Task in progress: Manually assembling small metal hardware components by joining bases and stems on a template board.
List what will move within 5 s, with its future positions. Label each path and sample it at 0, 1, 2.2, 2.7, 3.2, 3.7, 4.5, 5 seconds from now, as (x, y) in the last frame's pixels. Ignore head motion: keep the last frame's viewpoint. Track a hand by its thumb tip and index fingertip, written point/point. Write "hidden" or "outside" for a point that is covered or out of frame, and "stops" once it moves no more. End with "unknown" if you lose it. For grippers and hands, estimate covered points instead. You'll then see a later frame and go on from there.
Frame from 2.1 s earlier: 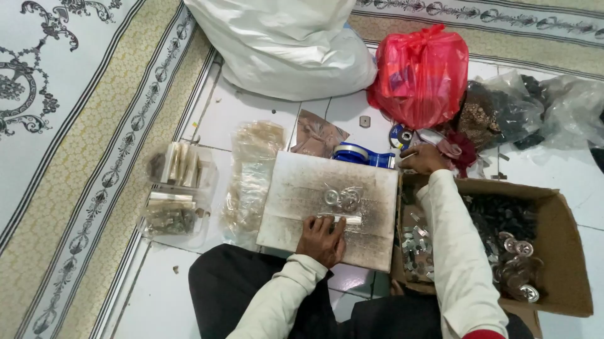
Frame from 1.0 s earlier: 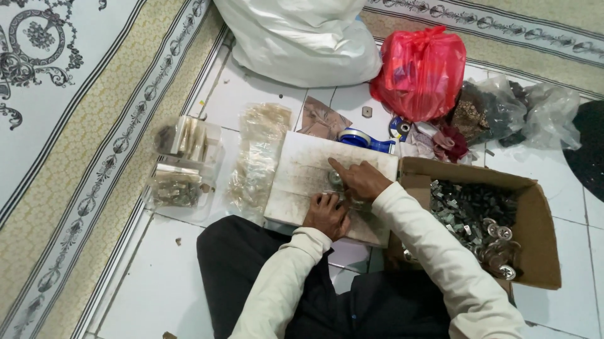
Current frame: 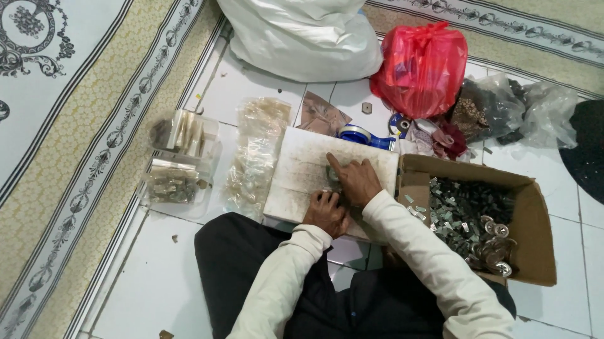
clear plastic packet of metal parts: (335, 183) (346, 183) (336, 211) (296, 226) (274, 212) (224, 176) (203, 136) (208, 137)
left hand: (346, 216)/(340, 213) (334, 194)/(334, 190) (323, 204)/(325, 194) (289, 228)/(288, 222) (266, 213)/(264, 204) (231, 183)/(225, 181) (197, 139)/(200, 142) (206, 144)/(207, 144)
right hand: (349, 182)/(328, 150) (357, 195)/(367, 190) (342, 209)/(341, 214) (302, 235)/(302, 223) (284, 223)/(282, 219) (224, 189)/(224, 188) (214, 179)/(218, 174) (238, 198)/(237, 191)

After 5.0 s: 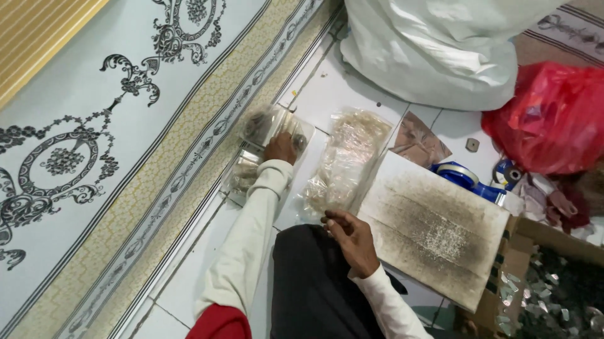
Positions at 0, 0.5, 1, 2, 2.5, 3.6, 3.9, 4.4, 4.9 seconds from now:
round metal base: hidden hidden hidden hidden hidden hidden outside (455, 248) (384, 168)
round metal base: hidden hidden hidden hidden hidden hidden hidden (573, 296) (413, 190)
left hand: (291, 144)/(291, 144) (394, 243)/(387, 243) (402, 247)/(395, 245) (432, 253)/(429, 250) (577, 338)/(581, 336) outside outside (450, 243)/(452, 237) (379, 165)/(378, 160)
right hand: (328, 221)/(325, 211) (419, 268)/(416, 270) (416, 268)/(416, 262) (491, 288)/(489, 276) outside outside outside (568, 294)/(574, 284) (413, 186)/(420, 180)

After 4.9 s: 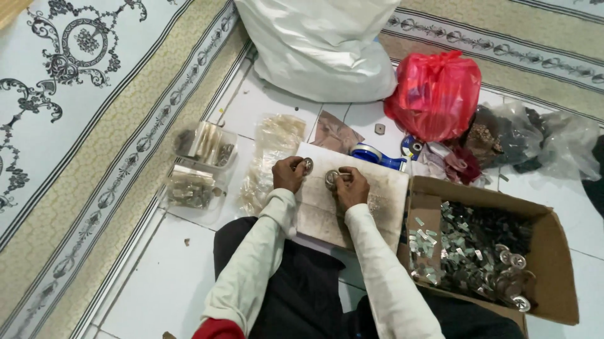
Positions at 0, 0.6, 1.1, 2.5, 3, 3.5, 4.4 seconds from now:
left hand: (303, 163)/(303, 159) (304, 164)/(301, 160) (458, 234)/(461, 231) (511, 284)/(511, 284) (501, 278)/(498, 275) (502, 270)/(504, 271) (486, 244)/(490, 241)
right hand: (334, 175)/(340, 169) (327, 169)/(333, 164) (504, 245)/(503, 239) (538, 307)/(540, 303) (521, 301)/(524, 295) (529, 297)/(543, 306) (524, 265)/(531, 261)

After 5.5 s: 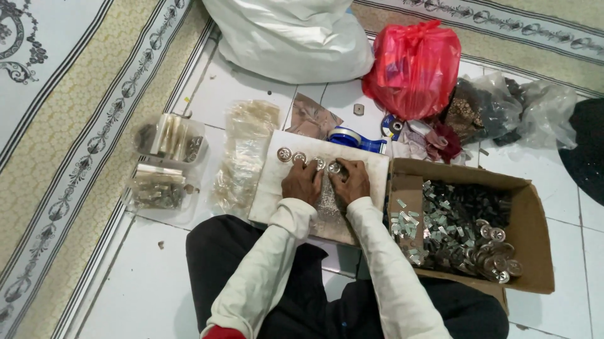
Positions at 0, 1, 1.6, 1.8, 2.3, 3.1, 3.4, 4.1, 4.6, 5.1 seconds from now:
round metal base: hidden hidden hidden hidden (492, 248) (438, 217) (356, 181) (341, 175) stops
round metal base: hidden hidden hidden hidden (507, 253) (511, 241) (410, 195) (359, 179) stops
left hand: (323, 172)/(317, 163) (471, 244)/(471, 243) (477, 260)/(469, 259) (479, 258)/(471, 259) (499, 252)/(505, 244) (445, 217)/(442, 212) (353, 182)/(351, 179) (344, 185)/(338, 173) (344, 184)/(342, 175) (466, 241)/(472, 238)
right hand: (330, 175)/(338, 159) (522, 266)/(522, 263) (508, 265)/(506, 265) (512, 266)/(513, 271) (506, 253)/(512, 249) (513, 238)/(525, 237) (418, 197)/(422, 183) (360, 190)/(364, 174) (369, 191)/(371, 170) (499, 255)/(506, 245)

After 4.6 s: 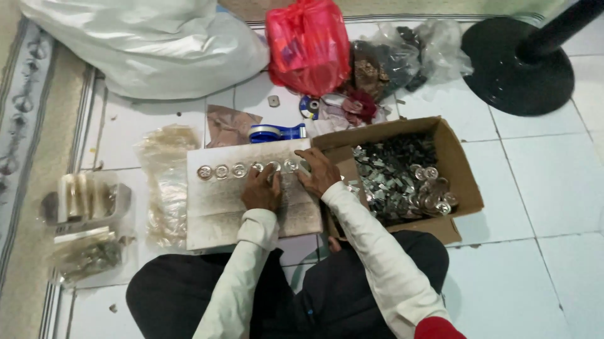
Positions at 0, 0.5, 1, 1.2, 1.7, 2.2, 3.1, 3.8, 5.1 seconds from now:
round metal base: hidden hidden hidden hidden hidden (411, 182) (238, 184) (208, 192) (202, 197)
round metal base: hidden hidden hidden hidden hidden (432, 189) (290, 180) (226, 189) (219, 193)
left hand: (278, 175)/(273, 167) (404, 186)/(408, 181) (420, 208)/(430, 193) (415, 206)/(427, 195) (422, 207)/(428, 192) (414, 179)/(415, 177) (236, 185)/(234, 181) (207, 192)/(199, 188) (421, 209)/(431, 200)
right hand: (300, 173)/(295, 154) (437, 187)/(441, 177) (441, 198)/(441, 191) (445, 201)/(450, 199) (445, 189)/(451, 191) (438, 185)/(445, 183) (291, 180)/(294, 172) (223, 193)/(228, 180) (454, 199)/(455, 197)

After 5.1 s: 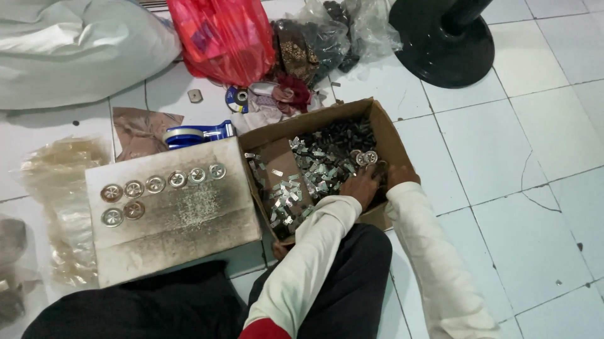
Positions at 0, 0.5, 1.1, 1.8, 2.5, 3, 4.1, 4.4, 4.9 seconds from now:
round metal base: hidden hidden (343, 175) (181, 200) (167, 201) (166, 202) (154, 207) stops
round metal base: hidden hidden (377, 171) (214, 191) (186, 195) (184, 197) (175, 202) stops
left hand: (362, 193)/(370, 184) (368, 186)/(373, 177) (343, 170)/(345, 165) (169, 207)/(167, 205) (169, 213)/(158, 208) (168, 211)/(160, 208) (364, 191)/(366, 186) (360, 189)/(362, 185) (367, 176)/(368, 168)
right hand: (392, 178)/(393, 177) (389, 183)/(390, 182) (377, 169)/(378, 161) (207, 198)/(209, 187) (175, 211)/(178, 191) (176, 211)/(178, 192) (376, 184)/(382, 175) (382, 183)/(386, 175) (377, 173)/(380, 166)

